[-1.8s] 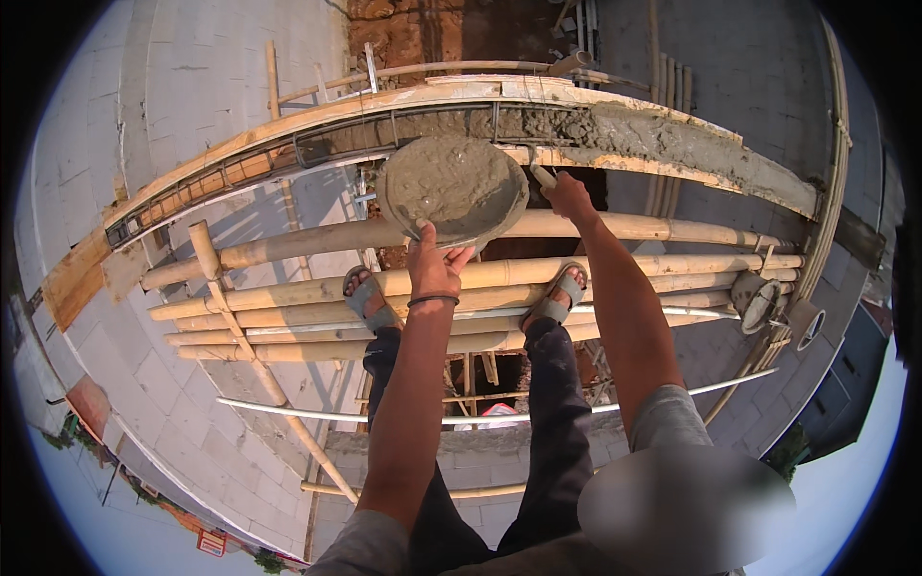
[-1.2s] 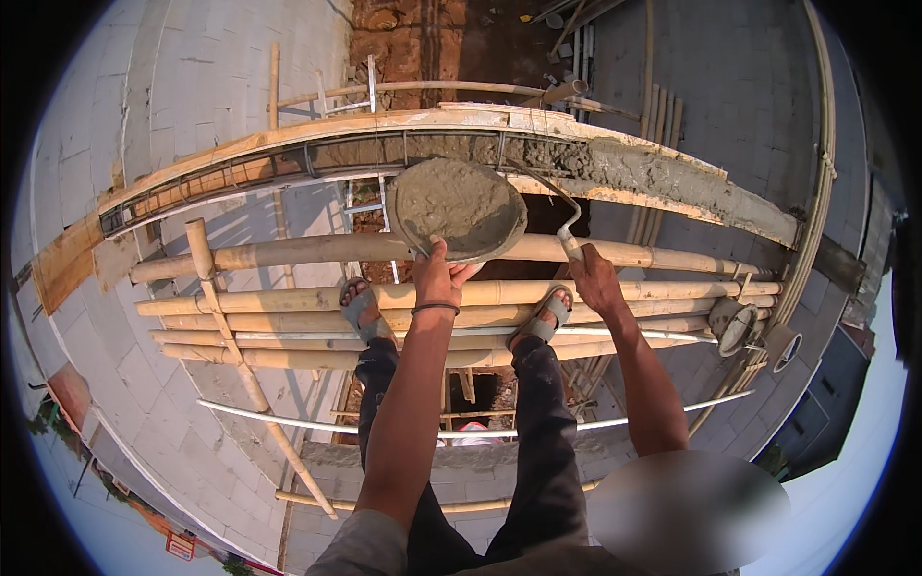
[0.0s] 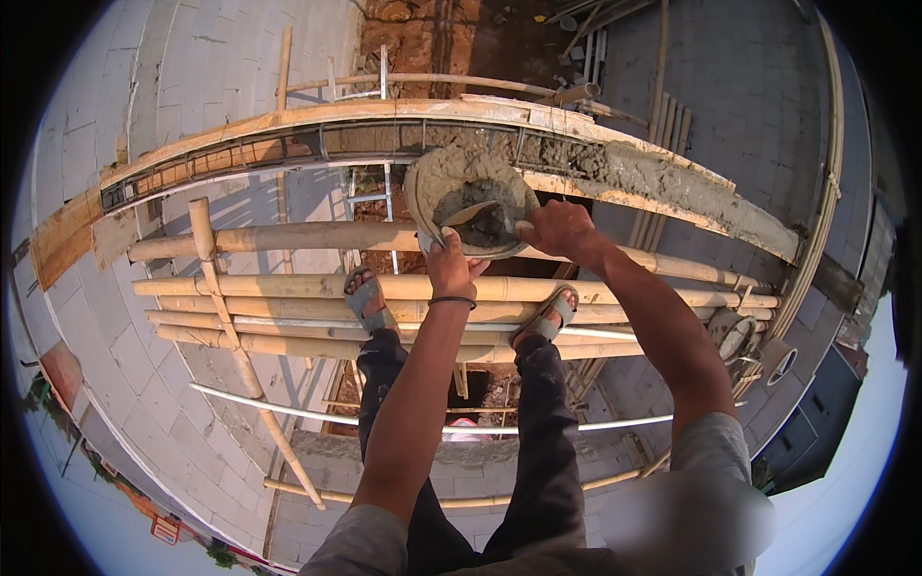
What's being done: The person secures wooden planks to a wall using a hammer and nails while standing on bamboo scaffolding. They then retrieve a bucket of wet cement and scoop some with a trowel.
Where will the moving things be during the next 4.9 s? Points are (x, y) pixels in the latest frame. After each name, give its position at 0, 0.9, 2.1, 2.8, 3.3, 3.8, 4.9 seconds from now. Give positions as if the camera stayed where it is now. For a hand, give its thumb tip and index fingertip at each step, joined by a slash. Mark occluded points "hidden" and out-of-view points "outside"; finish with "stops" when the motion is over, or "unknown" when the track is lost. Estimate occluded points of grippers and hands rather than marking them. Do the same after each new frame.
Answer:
small bucket of wet cement: (470, 204) (472, 208) (284, 228) (122, 294) (110, 299) (94, 280) (111, 231)
round-bladed trowel with wooden handle: (497, 219) (503, 204) (588, 315) (443, 322) (369, 374) (295, 347) (114, 185)
left hand: (451, 227)/(455, 233) (452, 231)/(451, 236) (286, 259)/(291, 253) (122, 319)/(132, 309) (111, 320)/(117, 315) (94, 300)/(99, 298) (107, 245)/(112, 244)
right hand: (523, 231)/(544, 230) (518, 217)/(532, 214) (587, 356)/(577, 371) (453, 362)/(461, 380) (371, 403)/(394, 430) (295, 380)/(315, 408) (123, 200)/(126, 186)

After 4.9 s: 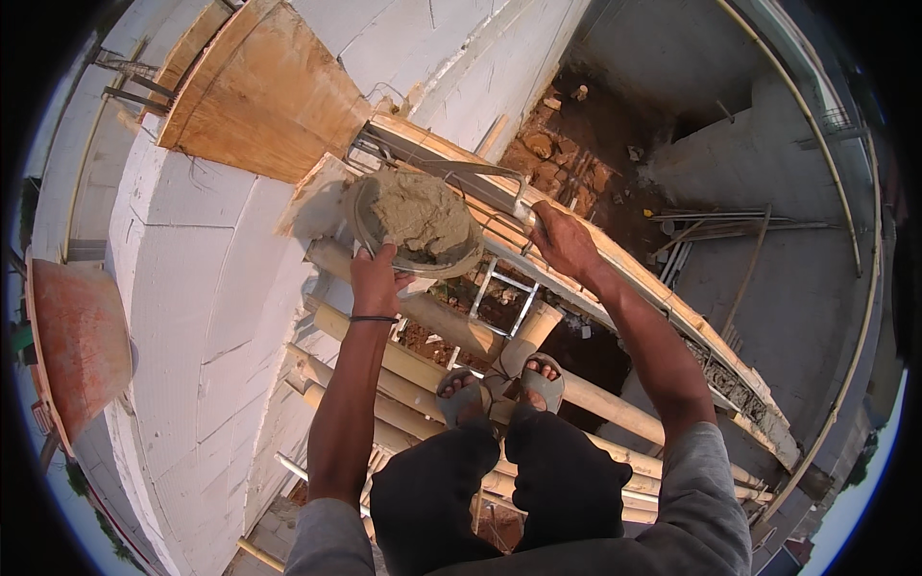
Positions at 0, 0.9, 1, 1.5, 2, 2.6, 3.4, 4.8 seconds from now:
small bucket of wet cement: (415, 225) (418, 235) (420, 231) (417, 233) (418, 237) (414, 237) (435, 230) (427, 238)
round-bladed trowel with wooden handle: (507, 181) (470, 164) (462, 179) (465, 239) (451, 207) (402, 138) (451, 218) (460, 205)
left hand: (390, 237)/(387, 241) (416, 254)/(415, 251) (417, 248)/(415, 246) (413, 255)/(411, 255) (390, 270)/(403, 270) (391, 265)/(406, 276) (414, 241)/(423, 245) (383, 266)/(401, 268)
right hand: (529, 232)/(536, 213) (518, 184)/(506, 169) (492, 192)/(491, 181) (482, 245)/(489, 247) (480, 204)/(479, 204) (437, 177)/(435, 152) (490, 231)/(477, 211) (482, 199)/(512, 206)

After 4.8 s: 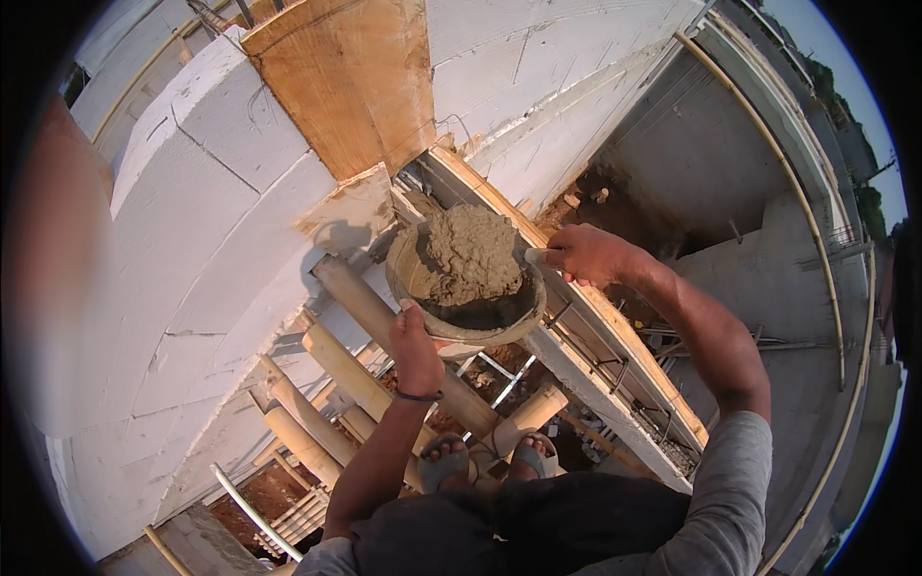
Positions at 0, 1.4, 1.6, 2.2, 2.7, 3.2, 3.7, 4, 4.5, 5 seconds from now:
small bucket of wet cement: (465, 282) (479, 276) (479, 281) (478, 282) (464, 290) (463, 291) (476, 282) (499, 285) (498, 285) (494, 294)
round-bladed trowel with wooden handle: (511, 256) (493, 295) (519, 257) (509, 303) (506, 294) (446, 180) (539, 222) (550, 236) (522, 281) (514, 322)
left hand: (409, 299)/(427, 307) (462, 287)/(458, 292) (472, 294)/(463, 302) (459, 294)/(454, 300) (411, 303)/(421, 319) (413, 311)/(423, 320) (443, 289)/(447, 303) (475, 285)/(464, 297) (496, 304)/(480, 310) (463, 298)/(465, 297)
right hand: (538, 255)/(562, 272) (529, 321)/(523, 295) (557, 279)/(551, 253) (521, 320)/(534, 313) (533, 298)/(549, 308) (451, 215)/(459, 209) (585, 283)/(582, 252) (586, 296)/(580, 264) (552, 305)/(551, 284) (547, 337)/(531, 326)

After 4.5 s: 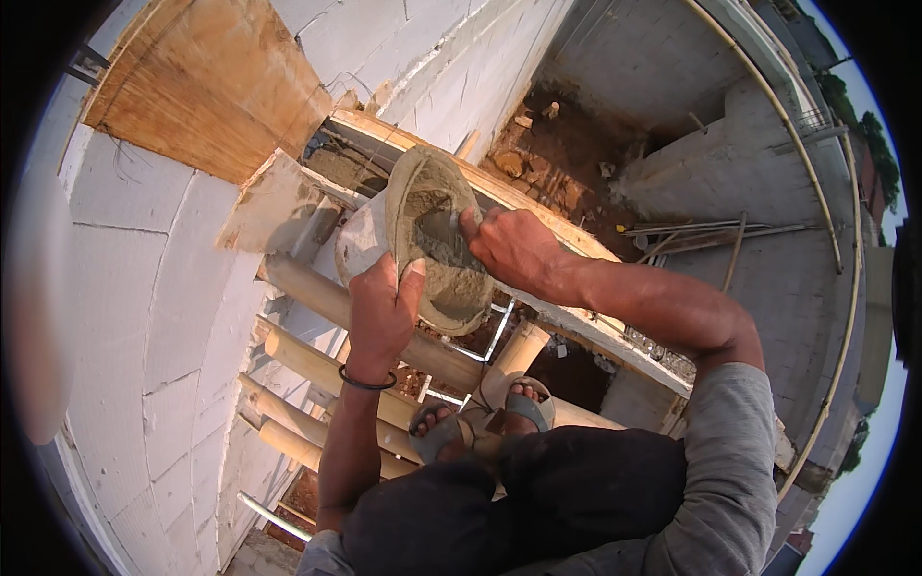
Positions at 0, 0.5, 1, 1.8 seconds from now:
small bucket of wet cement: (418, 242) (420, 252) (401, 260) (385, 245)
round-bladed trowel with wooden handle: (454, 226) (461, 271) (437, 262) (421, 121)
left hand: (421, 264)/(407, 275) (385, 266)/(391, 263) (338, 282)/(351, 280) (332, 271)/(352, 288)
right hand: (495, 243)/(488, 221) (502, 278)/(482, 271) (501, 276)/(483, 273) (484, 221)/(480, 175)

